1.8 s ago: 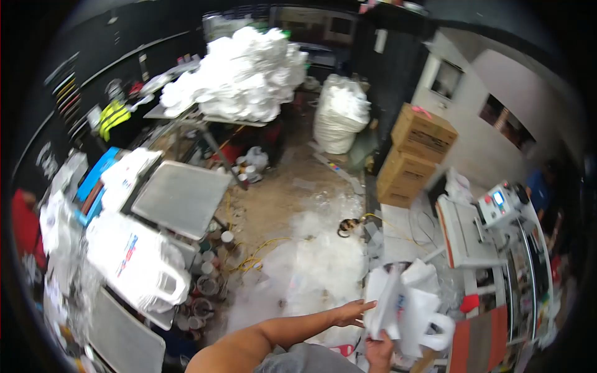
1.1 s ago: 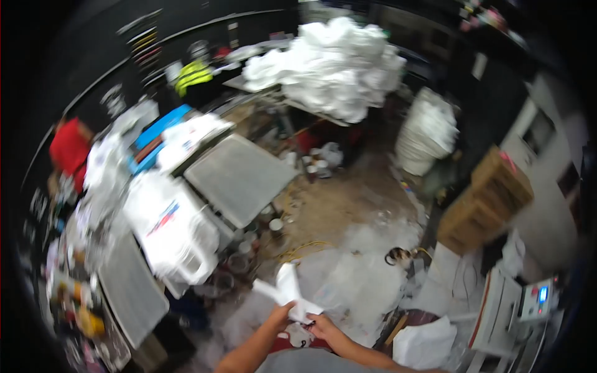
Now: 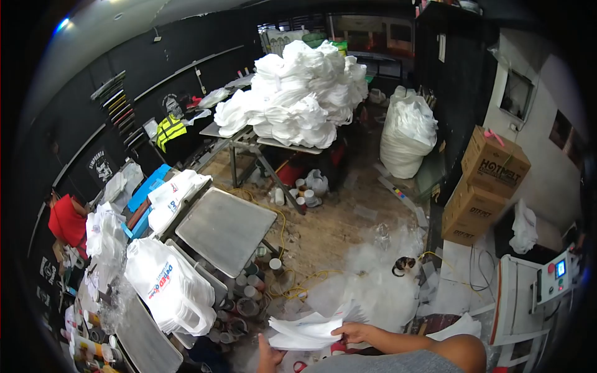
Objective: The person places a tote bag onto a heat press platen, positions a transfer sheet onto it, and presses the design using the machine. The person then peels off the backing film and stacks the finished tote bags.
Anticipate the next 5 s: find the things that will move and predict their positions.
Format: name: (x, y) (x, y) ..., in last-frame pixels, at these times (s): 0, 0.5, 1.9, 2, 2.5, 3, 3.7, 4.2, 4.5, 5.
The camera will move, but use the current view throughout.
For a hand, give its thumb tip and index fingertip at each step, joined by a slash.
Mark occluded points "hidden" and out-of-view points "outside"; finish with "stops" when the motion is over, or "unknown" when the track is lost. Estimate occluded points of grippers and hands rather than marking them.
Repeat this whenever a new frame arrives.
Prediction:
bunch of printed white tote bags: (305, 333) (324, 340) (258, 317) (274, 307) (314, 342) (272, 310) (128, 290) (145, 279) (146, 278) (173, 289)
left hand: (259, 331)/(278, 329) (286, 336)/(303, 341) (294, 316)/(290, 302) (307, 324)/(310, 313) (297, 329)/(297, 312) (239, 317)/(235, 311) (152, 319)/(151, 312) (146, 305)/(140, 303) (149, 306)/(144, 302) (160, 256)/(162, 248)
right hand: (331, 331)/(328, 329) (349, 334)/(345, 332) (335, 329)/(335, 318) (316, 318)/(313, 301) (304, 326)/(301, 318) (307, 310)/(302, 303) (133, 270)/(128, 261) (165, 256)/(169, 251) (172, 253)/(174, 245) (347, 336)/(348, 338)

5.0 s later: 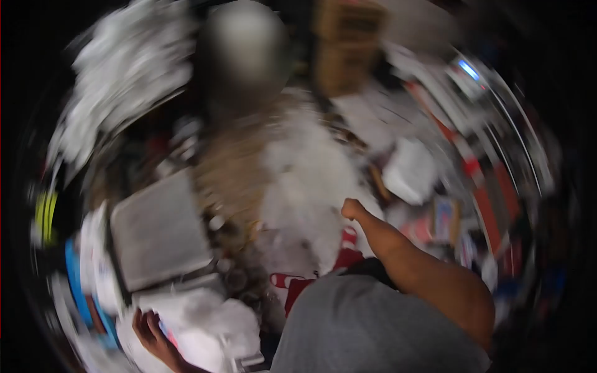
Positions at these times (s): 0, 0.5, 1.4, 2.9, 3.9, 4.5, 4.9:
plain white tote bag: (410, 171) (410, 171) (415, 167) (414, 154) (436, 153) (401, 162) (407, 139)
plain white tote bag: hidden hidden hidden (413, 155) (434, 154) (400, 163) (409, 138)
left hand: (149, 318)/(140, 309) (363, 225)/(358, 221) (352, 230)/(347, 229) (340, 233)/(334, 237) (402, 162)/(410, 173) (404, 152)/(404, 154) (424, 127)/(419, 124)
right hand: (345, 211)/(346, 211) (423, 203)/(427, 207) (420, 185)/(428, 190) (412, 154)/(411, 157) (458, 153)/(461, 150) (413, 169)/(411, 170) (414, 152)/(407, 159)

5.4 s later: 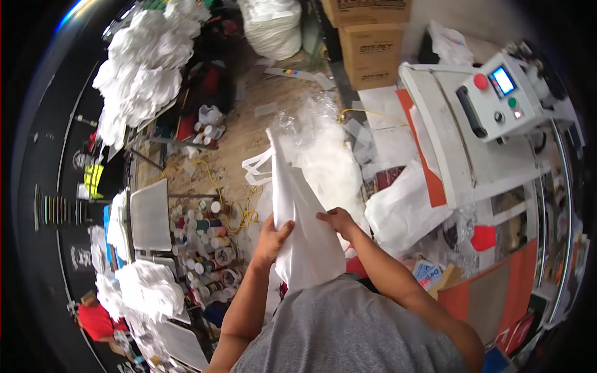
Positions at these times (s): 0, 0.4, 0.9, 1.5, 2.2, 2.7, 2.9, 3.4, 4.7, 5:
plain white tote bag: (303, 222) (285, 217) (294, 217) (325, 210) (322, 230) (343, 234) (345, 234) (360, 225) (356, 244) (317, 255)
plain white tote bag: (303, 222) (282, 217) (292, 218) (330, 211) (327, 229) (350, 233) (352, 232) (370, 221) (389, 209) (400, 208)
left hand: (294, 220)/(289, 208) (280, 226)/(275, 218) (284, 237)/(284, 234) (309, 231)/(311, 224) (291, 231)/(283, 215) (305, 238)/(301, 230) (319, 230)/(318, 224) (333, 217)/(342, 217) (320, 235)/(321, 239) (292, 250)/(290, 249)
right hand: (318, 213)/(327, 212) (312, 213)/(316, 211) (333, 200)/(338, 199) (363, 201)/(366, 201) (359, 216)/(359, 211) (375, 228)/(373, 226) (373, 236)/(370, 233) (389, 225)/(387, 218) (408, 219)/(406, 211) (422, 222)/(427, 220)

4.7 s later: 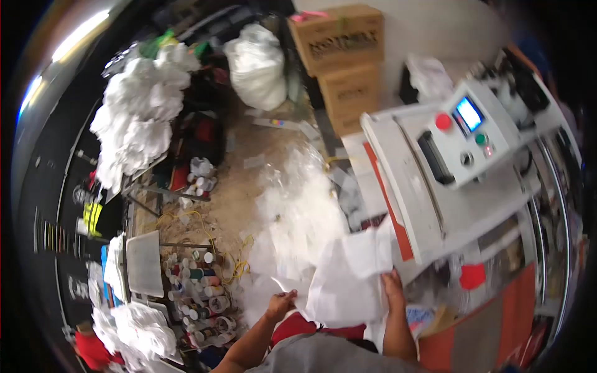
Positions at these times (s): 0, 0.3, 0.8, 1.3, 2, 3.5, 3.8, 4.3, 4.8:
plain white tote bag: (331, 298) (296, 307) (284, 307) (249, 305) (257, 327) (285, 345) (297, 356) outside (474, 348)
plain white tote bag: (357, 266) (374, 259) (400, 256) stops
left hand: (296, 291)/(297, 294) (272, 304)/(271, 302) (271, 298)/(273, 292) (220, 295)/(225, 293) (204, 307)/(211, 311) (250, 329)/(254, 325) (263, 342)/(268, 335) outside (466, 337)/(479, 330)
right hand: (384, 270)/(383, 262) (406, 268)/(412, 264) (340, 286)/(339, 293) (245, 296)/(254, 300) (286, 349)/(294, 352) (279, 370)/(284, 370) outside unknown

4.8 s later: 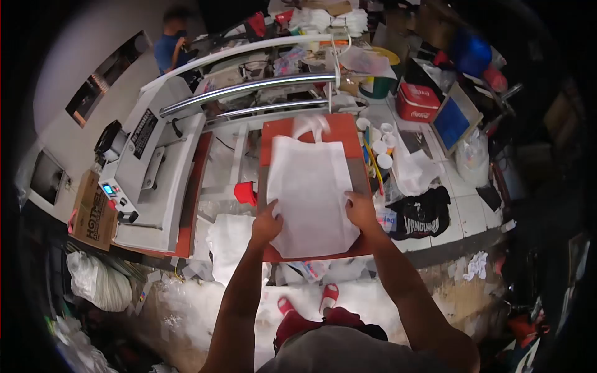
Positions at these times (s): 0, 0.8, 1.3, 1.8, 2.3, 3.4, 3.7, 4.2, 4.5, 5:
plain white tote bag: (312, 196) (315, 199) (315, 200) (318, 207) stops
DepED logo transfer sheet: (298, 255) (298, 255) (298, 255) (298, 255) (305, 263) (302, 268) (299, 263) (304, 260) (307, 264) (307, 294)
left hand: (276, 211)/(273, 196) (276, 212)/(271, 199) (269, 210)/(263, 201) (246, 337)/(244, 339) (237, 372)/(236, 372) (253, 357)/(251, 353) (247, 357)/(246, 355) (245, 357)/(243, 356) (244, 353)/(244, 350) (287, 298)/(286, 292)
right hand: (349, 196)/(346, 187) (355, 203)/(356, 194) (363, 203)/(364, 197) (332, 272)/(335, 270) (322, 265)/(327, 263) (317, 262)/(321, 261) (318, 263)/(325, 265) (328, 262)/(331, 265) (329, 261)/(333, 262) (329, 271)/(327, 266)

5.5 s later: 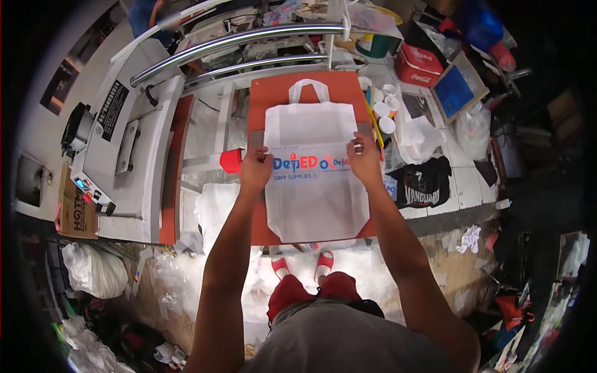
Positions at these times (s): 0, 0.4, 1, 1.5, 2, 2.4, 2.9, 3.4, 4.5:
white heat press head with control panel: (123, 157) (123, 157) (123, 157) (123, 157) (123, 157) (120, 159) (137, 157) (195, 161) (282, 154)
left hand: (270, 154)/(264, 148) (271, 147)/(268, 143) (281, 176)/(280, 161) (281, 178)/(283, 165) (255, 182)/(253, 168) (112, 205)/(104, 200) (131, 209)/(121, 202) (185, 295)/(174, 286) (148, 277)/(147, 275)
right hand: (351, 146)/(354, 137) (346, 167)/(348, 152) (345, 168)/(346, 155) (347, 168)/(346, 155) (369, 162)/(373, 149) (422, 200)/(425, 195) (413, 211)/(414, 206) (249, 237)/(247, 226) (206, 243)/(202, 238)

